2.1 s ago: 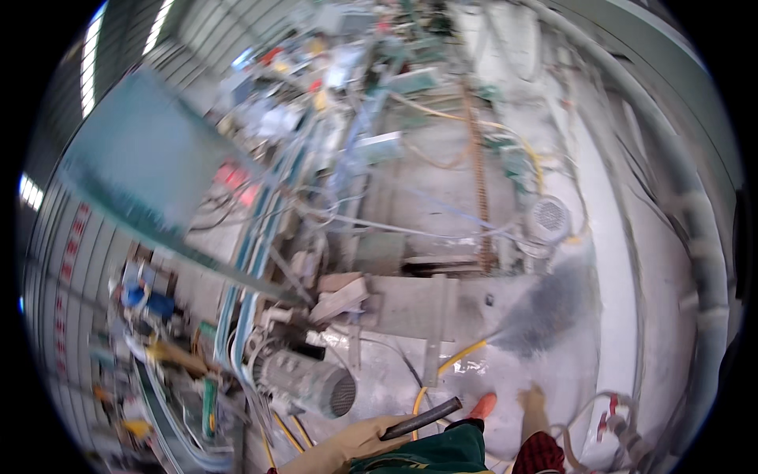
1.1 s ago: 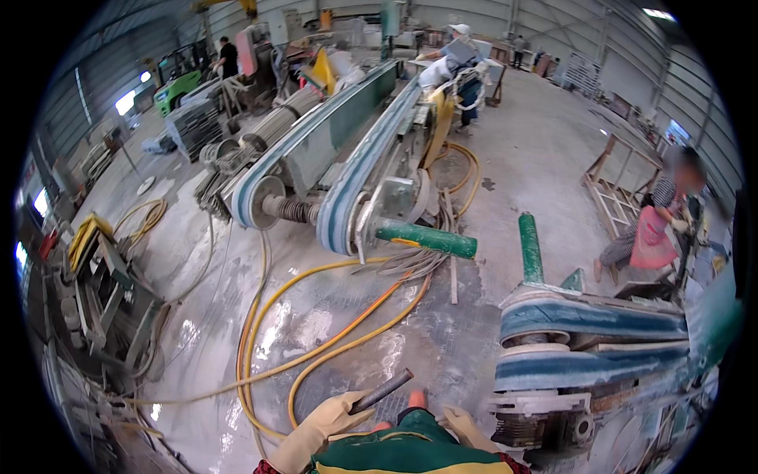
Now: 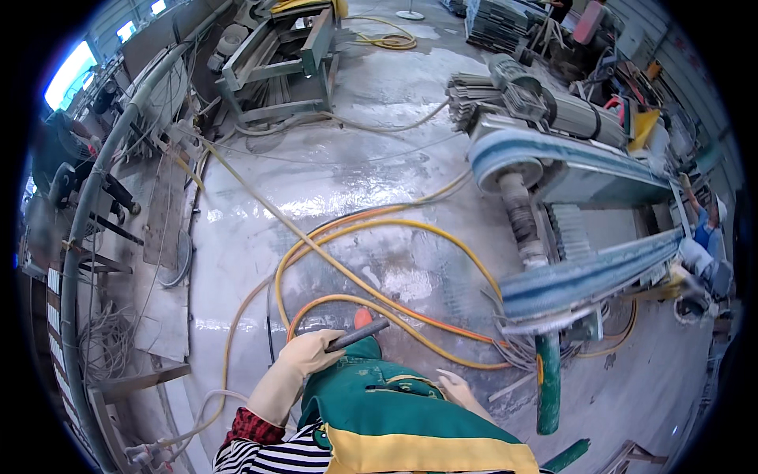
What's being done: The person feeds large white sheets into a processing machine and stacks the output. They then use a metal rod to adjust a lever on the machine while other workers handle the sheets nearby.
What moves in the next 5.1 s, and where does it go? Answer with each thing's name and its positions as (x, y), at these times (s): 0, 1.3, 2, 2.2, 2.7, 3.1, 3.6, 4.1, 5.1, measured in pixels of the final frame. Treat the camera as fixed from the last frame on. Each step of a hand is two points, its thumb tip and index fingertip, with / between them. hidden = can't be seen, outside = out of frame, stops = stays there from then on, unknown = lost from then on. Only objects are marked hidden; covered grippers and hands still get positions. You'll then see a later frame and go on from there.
dark metal pipe: (355, 335) (303, 153) (355, 72) (365, 65) (408, 31) (439, 22) (488, 25) (521, 35) (584, 66)
left hand: (343, 354)/(343, 334) (307, 160)/(306, 161) (359, 73)/(358, 76) (361, 65)/(364, 68) (407, 31)/(410, 34) (433, 21)/(433, 22) (482, 21)/(486, 25) (517, 32)/(520, 36) (580, 61)/(581, 65)
right hand: (441, 378)/(438, 370) (421, 164)/(419, 164) (422, 110)/(423, 113) (419, 118)/(421, 125) (440, 45)/(443, 46) (451, 53)/(451, 56) (468, 70)/(470, 75) (525, 65)/(527, 70) (578, 78)/(579, 83)

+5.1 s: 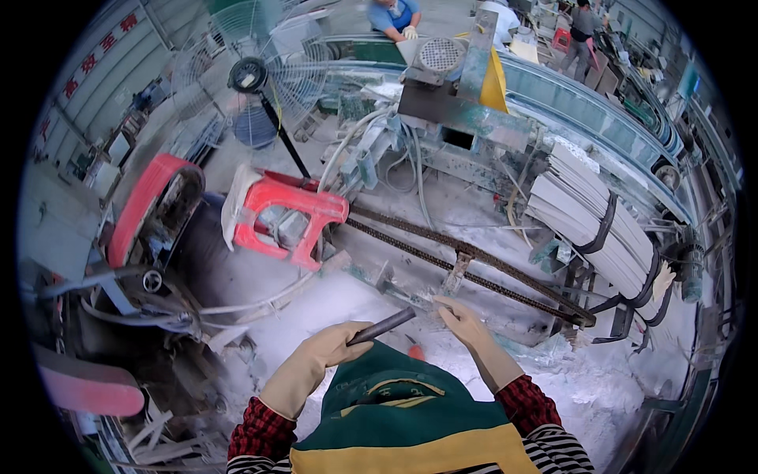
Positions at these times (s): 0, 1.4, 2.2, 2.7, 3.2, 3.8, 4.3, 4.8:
dark metal pipe: (378, 328) (503, 151) (498, 140) (412, 164) (359, 119) (377, 47) (538, 58) (507, 88)
teal metal crank lever: (426, 77) (426, 77) (425, 79) (436, 97) (437, 95) (442, 102) (436, 92) (428, 79)
left hand: (371, 349)/(373, 339) (352, 197)/(364, 199) (347, 192)/(359, 197) (338, 188)/(350, 193) (312, 141)/(330, 137) (337, 11)/(347, 13) (542, 55)/(539, 49) (547, 75)/(547, 78)
right hand: (442, 314)/(437, 303) (505, 181)/(515, 192) (510, 161)/(524, 178) (385, 190)/(376, 196) (327, 121)/(325, 127) (388, 159)/(384, 159) (465, 386)/(466, 385) (591, 209)/(593, 209)

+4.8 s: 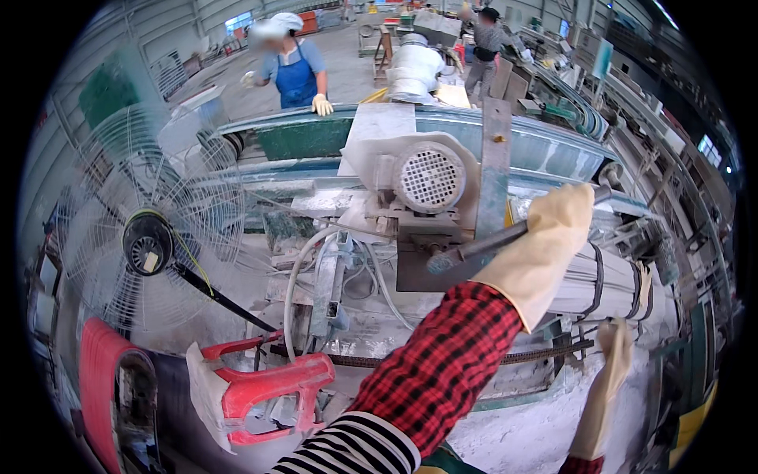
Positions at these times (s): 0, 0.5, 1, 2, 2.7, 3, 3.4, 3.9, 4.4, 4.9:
dark metal pipe: (527, 226) (520, 241) (518, 280) (430, 342) (416, 350) (375, 331) (372, 330) (365, 338) (364, 330) (366, 340)
teal metal crank lever: (445, 260) (443, 262) (449, 255) (471, 258) (471, 265) (456, 269) (450, 264) (447, 261) (455, 259) (457, 276)
left hand: (582, 210)/(575, 206) (570, 232)/(570, 227) (559, 308)/(559, 306) (395, 408)/(408, 394) (344, 384)/(391, 392) (272, 363)/(297, 342) (293, 367)/(313, 353) (295, 376)/(312, 364) (290, 355)/(299, 341) (272, 361)/(270, 351)
right hand: (618, 331)/(614, 321) (582, 193)/(578, 203) (588, 288)/(575, 292) (384, 411)/(382, 414) (358, 402)/(361, 407) (305, 372)/(309, 379) (340, 361)/(344, 356) (348, 333)/(340, 333) (350, 322)/(340, 321) (517, 266)/(513, 256)

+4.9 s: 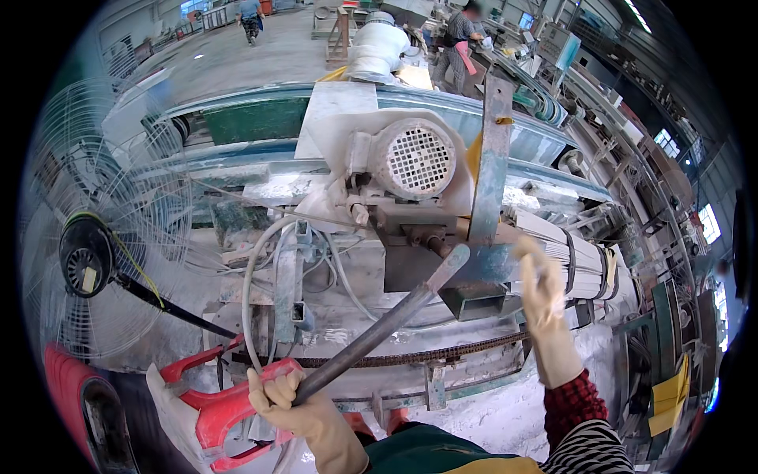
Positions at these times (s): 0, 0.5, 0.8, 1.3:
dark metal pipe: (359, 347) (311, 333) (263, 291) (256, 265)
teal metal crank lever: (448, 268) (433, 300) (402, 318) (387, 309)
left hand: (252, 381)/(248, 371) (169, 316)/(166, 284) (140, 193)/(151, 157) (149, 153)/(172, 121)
right hand: (526, 260)/(520, 249) (550, 243)/(537, 237) (545, 247)/(537, 237) (539, 248)/(536, 235)

